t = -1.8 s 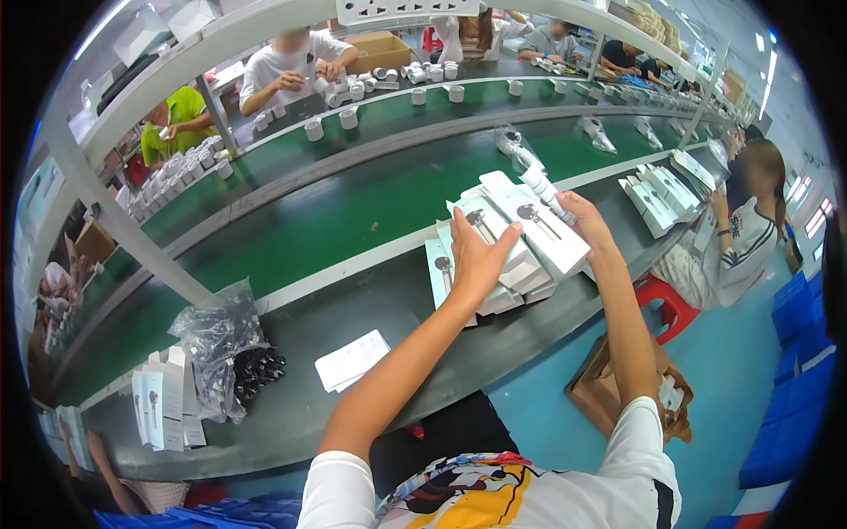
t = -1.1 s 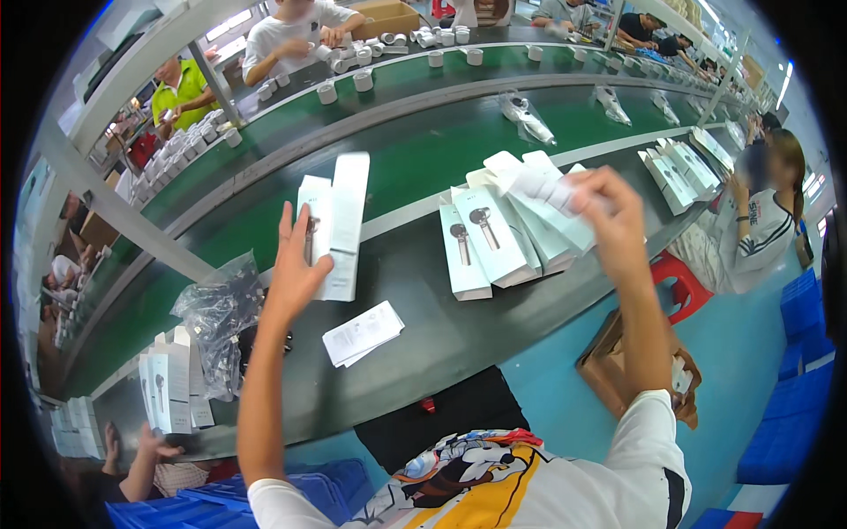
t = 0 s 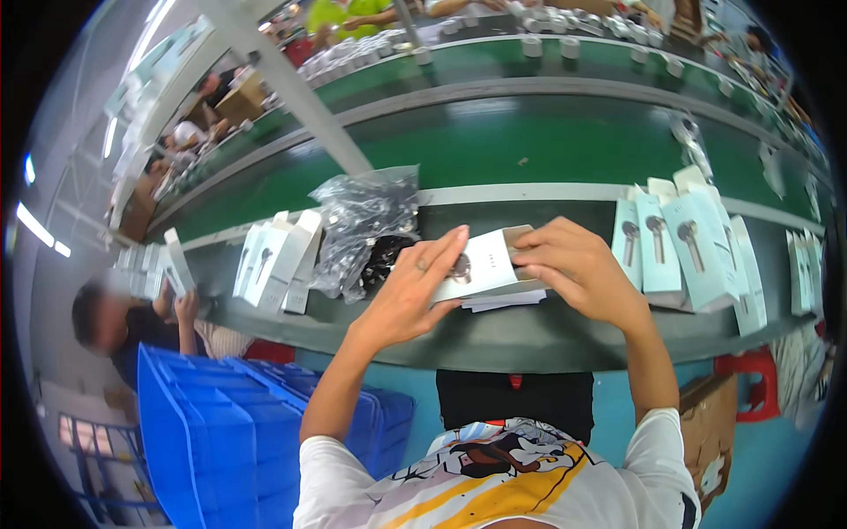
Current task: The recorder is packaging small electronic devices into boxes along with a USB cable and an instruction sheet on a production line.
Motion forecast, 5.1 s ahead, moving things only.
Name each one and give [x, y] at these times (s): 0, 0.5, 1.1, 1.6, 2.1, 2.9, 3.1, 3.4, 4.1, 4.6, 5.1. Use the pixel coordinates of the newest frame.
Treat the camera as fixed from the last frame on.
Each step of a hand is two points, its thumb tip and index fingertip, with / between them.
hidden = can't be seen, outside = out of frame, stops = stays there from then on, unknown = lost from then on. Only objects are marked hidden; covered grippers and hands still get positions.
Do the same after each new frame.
mint and white product box: [476, 267] [491, 265] [486, 274] [459, 288] [464, 307] [451, 308] [304, 268] [274, 254] [301, 269] [291, 269] [291, 269]
folded instruction sheet with black cable: [520, 259] hidden hidden [485, 290] [498, 303] [487, 300] hidden hidden hidden hidden hidden
left hand: [454, 306]/[465, 232] [466, 301]/[480, 237] [459, 316]/[464, 251] [442, 326]/[421, 257] [433, 333]/[433, 279] [430, 341]/[421, 281] [334, 306]/[282, 261] [294, 283]/[242, 253] [306, 284]/[287, 269] [308, 282]/[291, 265] [387, 280]/[391, 263]
right hand: [537, 273]/[526, 260] [547, 288]/[537, 246] [542, 299]/[521, 249] [538, 312]/[534, 262] [534, 340]/[530, 303] [530, 348]/[513, 299] [568, 315]/[563, 269] [548, 315]/[535, 286] [526, 325]/[521, 303] stops

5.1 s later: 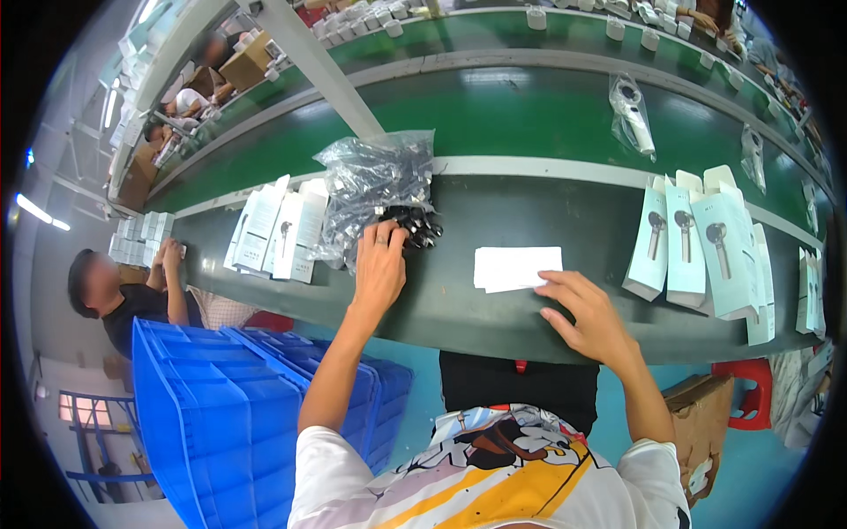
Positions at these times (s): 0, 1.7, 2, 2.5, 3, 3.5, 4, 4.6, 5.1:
clear plastic bag of cables: [376, 189] [385, 194] [387, 188] [404, 195] [397, 189] [385, 186] [390, 193] stops
coiled black USB cable: hidden [525, 281] [557, 299] [529, 299] [475, 211] [525, 233] [571, 256] [562, 284] [559, 287]
left hand: [397, 253]/[403, 236] [355, 168]/[326, 161] [346, 156]/[344, 171] [379, 153]/[365, 163] [373, 152]/[364, 161] [338, 159]/[341, 174] [360, 286]/[341, 267] [196, 461]/[342, 212] [243, 404]/[293, 195]
right hand: [549, 315]/[543, 292] [528, 292]/[517, 288] [558, 309]/[547, 303] [531, 315]/[523, 311] [470, 218]/[468, 225] [417, 130]/[413, 139] [565, 271]/[568, 270] [557, 295]/[560, 286] [551, 293]/[555, 281]

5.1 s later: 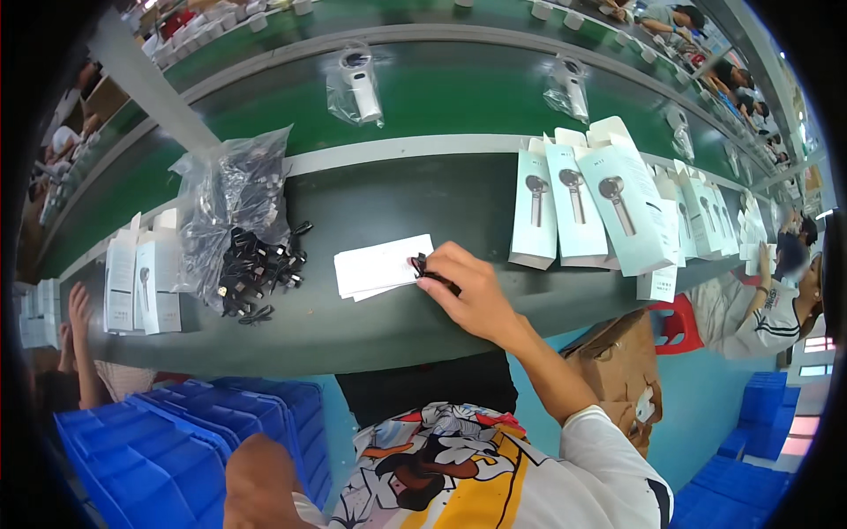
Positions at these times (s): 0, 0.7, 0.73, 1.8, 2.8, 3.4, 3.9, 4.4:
coiled black USB cable: [431, 274] [384, 260] [384, 260] [389, 257] [385, 263] [413, 268] [438, 272] [502, 260]
white instruction sheet: [384, 266] [384, 266] [384, 266] [386, 259] [383, 267] [372, 268] [425, 272] [476, 253]
left hand: outside/[77, 277] [384, 285]/[366, 232] [383, 285]/[366, 233] [383, 277]/[371, 236] [376, 274]/[373, 260] [378, 270]/[374, 269] [420, 270]/[416, 270] [488, 258]/[495, 240]
right hand: [423, 283]/[425, 268] [396, 269]/[392, 256] [396, 268]/[391, 252] [404, 262]/[398, 233] [397, 273]/[398, 258] [406, 307]/[399, 280] [448, 306]/[455, 288] [511, 285]/[512, 256]

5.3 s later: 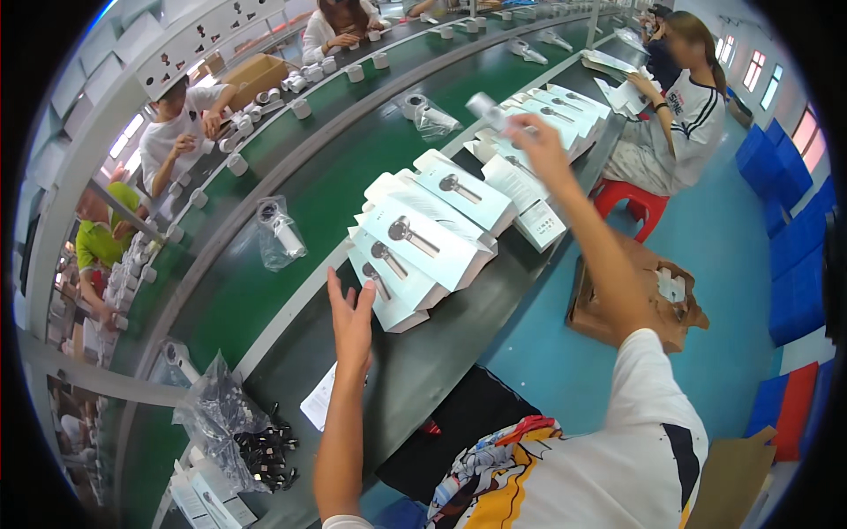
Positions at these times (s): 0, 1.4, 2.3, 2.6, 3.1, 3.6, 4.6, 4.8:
mint and white product box: [525, 205] [525, 205] [525, 205] [522, 231] [470, 361] [334, 467] [325, 469] [322, 472]
white instruction sheet: [495, 115] hidden [598, 210] [579, 231] [644, 241] [378, 426] hidden hidden
left hand: [370, 282]/[331, 272] [410, 339]/[376, 322] [543, 290]/[498, 272] [565, 259]/[522, 255] [502, 410]/[434, 347] [332, 507]/[308, 476] [348, 502]/[288, 477] [352, 499]/[293, 474]
right hand: [507, 131]/[504, 122] [603, 112]/[598, 112] [602, 222]/[600, 219] [578, 245]/[577, 237] [625, 264]/[607, 246] [399, 415]/[391, 414] [377, 430]/[351, 434] [370, 437]/[346, 436]

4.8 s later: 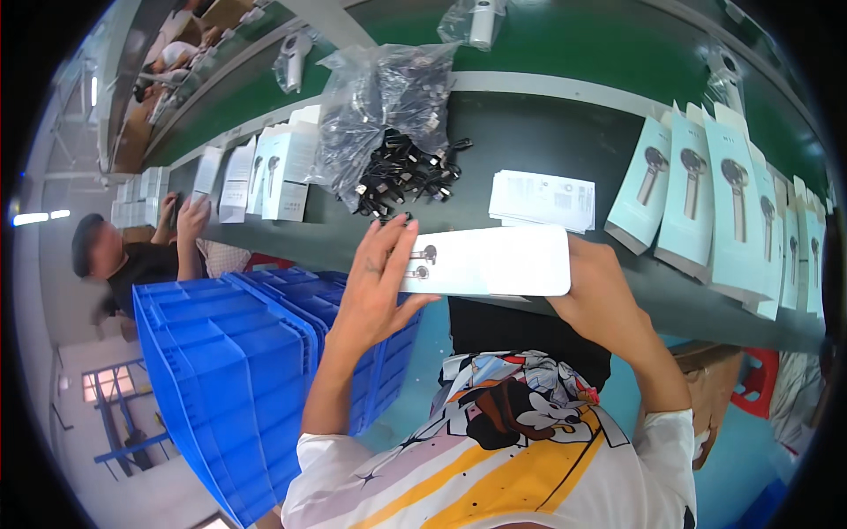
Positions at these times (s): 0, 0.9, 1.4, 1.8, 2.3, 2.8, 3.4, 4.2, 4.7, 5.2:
mint and white product box: [466, 262] [454, 259] [456, 258] [247, 156] [265, 161] [268, 169] stops
coiled black USB cable: [391, 220] [391, 220] [391, 220] [391, 220] [391, 220] [422, 234] [532, 196] [528, 198] [514, 217] [527, 228]
white instruction sheet: [543, 200] [543, 200] [543, 200] [543, 200] [543, 200] [543, 200] [543, 200] [526, 199] [503, 209] [517, 224]
left hand: [431, 296]/[416, 222] [433, 301]/[402, 228] [435, 307]/[401, 225] [271, 184]/[227, 172] [291, 177]/[253, 148] [370, 236]/[366, 210] [524, 221]/[527, 168] [511, 192]/[519, 179] [482, 195]/[482, 197] [506, 219]/[514, 208]
right hand: [541, 280]/[524, 254] [522, 301]/[519, 262] [500, 320]/[491, 260] [535, 290]/[524, 260] [478, 251]/[473, 229] [436, 247]/[437, 234] [548, 207]/[547, 191] [542, 209]/[541, 194] [532, 233]/[526, 211] [531, 240]/[532, 202]

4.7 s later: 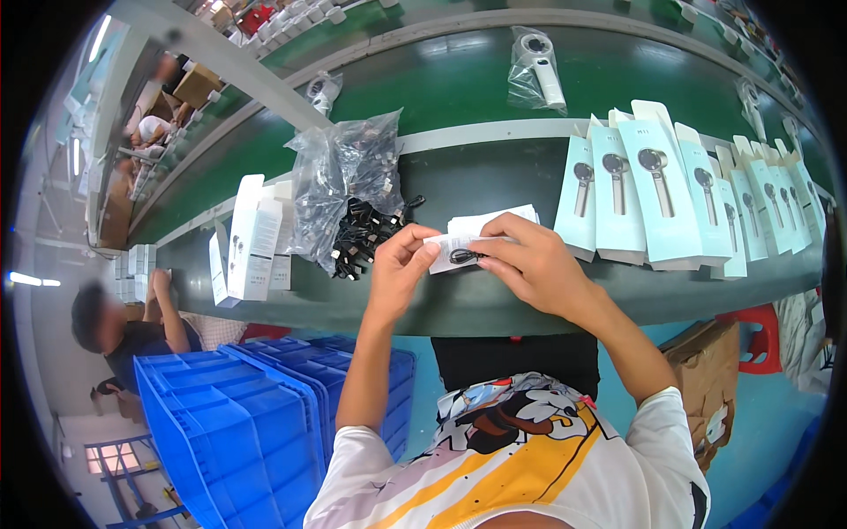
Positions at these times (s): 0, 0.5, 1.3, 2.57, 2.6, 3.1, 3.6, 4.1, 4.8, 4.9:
mint and white product box: [662, 189] [662, 189] [662, 189] [440, 158] [440, 160] [406, 148] [451, 291] [415, 295] [447, 309] [443, 305]
coiled black USB cable: [467, 257] [480, 264] [509, 259] [493, 311] [493, 312] [522, 286] [496, 241] [547, 268] hidden hidden
white instruction sheet: [458, 251] [472, 262] [489, 257] [481, 316] [480, 317] [506, 288] [482, 240] [526, 265] hidden hidden
left hand: [440, 243]/[440, 245] [463, 260]/[469, 249] [477, 249]/[486, 245] [471, 194]/[445, 146] [471, 183]/[436, 135] [391, 205]/[374, 149] [417, 287]/[404, 246] [394, 327]/[369, 270] [418, 329]/[395, 270] [418, 331]/[390, 274]
right hand: [487, 267]/[478, 249] [486, 273]/[481, 240] [512, 278]/[514, 267] [505, 316]/[494, 300] [505, 318]/[493, 302] [541, 295]/[536, 279] [516, 250]/[511, 237] [571, 281]/[568, 264] [478, 335]/[456, 309] [476, 333]/[451, 305]

